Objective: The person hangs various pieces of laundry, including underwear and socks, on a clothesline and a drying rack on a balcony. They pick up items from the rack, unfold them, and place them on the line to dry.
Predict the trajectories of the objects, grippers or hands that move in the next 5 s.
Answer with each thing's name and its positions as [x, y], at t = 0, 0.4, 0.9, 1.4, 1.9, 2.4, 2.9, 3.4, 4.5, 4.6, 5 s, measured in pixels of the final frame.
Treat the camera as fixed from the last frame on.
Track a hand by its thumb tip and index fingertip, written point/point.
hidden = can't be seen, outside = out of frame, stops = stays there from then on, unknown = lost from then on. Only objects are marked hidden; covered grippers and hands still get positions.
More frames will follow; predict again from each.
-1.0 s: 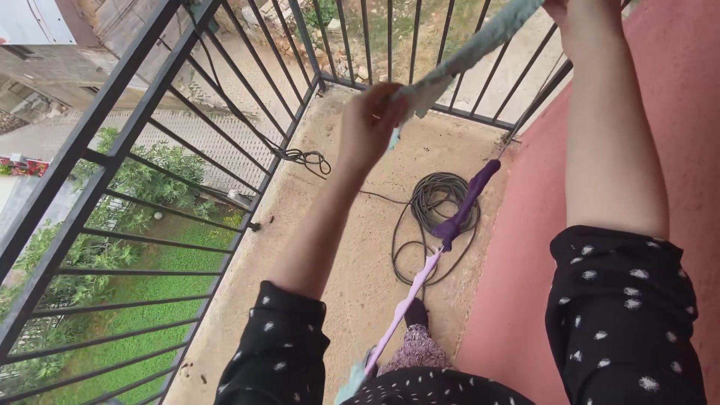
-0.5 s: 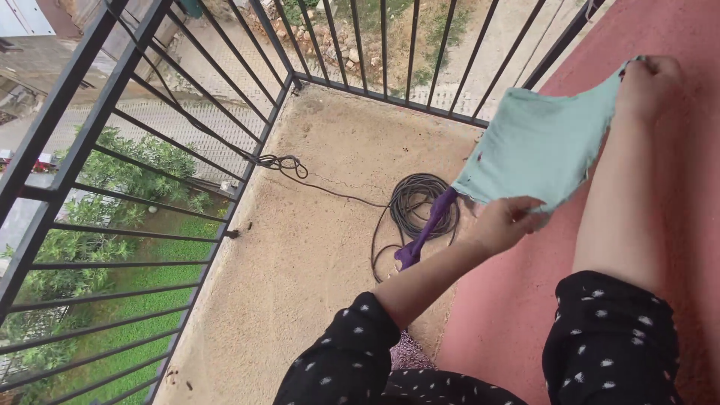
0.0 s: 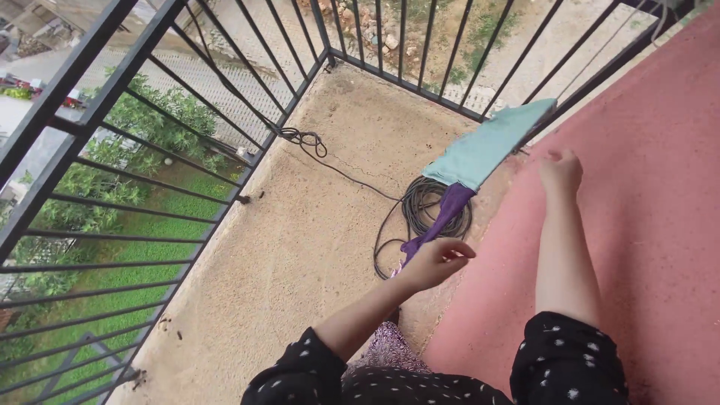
left hand: [464, 260]/[471, 255] [300, 289]/[301, 279] outside outside outside outside outside outside outside outside outside
right hand: [546, 158]/[551, 151] [440, 213]/[450, 197] [263, 305]/[256, 284] outside outside outside outside outside outside outside outside

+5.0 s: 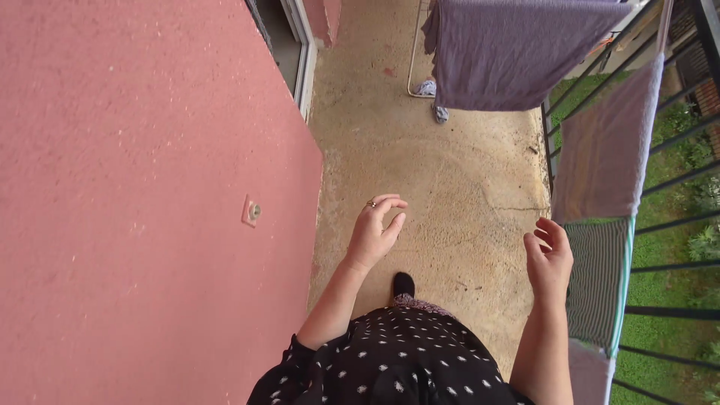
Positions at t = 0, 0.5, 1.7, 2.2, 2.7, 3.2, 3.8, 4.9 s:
left hand: [400, 217]/[405, 208] [371, 72]/[374, 66] outside outside outside outside outside outside
right hand: [526, 235]/[541, 218] [478, 80]/[489, 64] outside outside outside outside outside outside

